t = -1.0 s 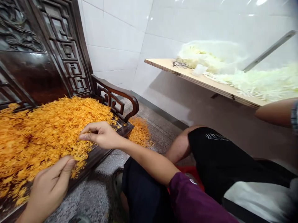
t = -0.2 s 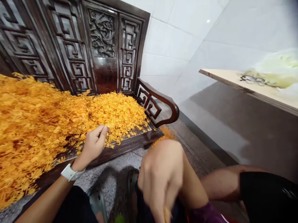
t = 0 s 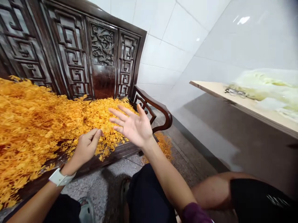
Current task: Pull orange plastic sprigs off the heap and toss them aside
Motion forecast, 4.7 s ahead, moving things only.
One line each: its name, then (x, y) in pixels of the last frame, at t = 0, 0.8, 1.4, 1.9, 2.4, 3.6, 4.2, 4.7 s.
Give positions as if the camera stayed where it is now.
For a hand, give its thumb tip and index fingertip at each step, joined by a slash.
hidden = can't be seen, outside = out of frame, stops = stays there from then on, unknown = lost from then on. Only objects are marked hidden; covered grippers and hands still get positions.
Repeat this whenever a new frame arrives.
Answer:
orange plastic sprig: (102, 134) (112, 131) (111, 135) (97, 125) (104, 126) hidden (96, 127) (104, 123)
left hand: (102, 133)/(101, 141) (109, 133)/(110, 132) (107, 135)/(113, 130) (98, 123)/(99, 122) (110, 126)/(107, 116) unknown

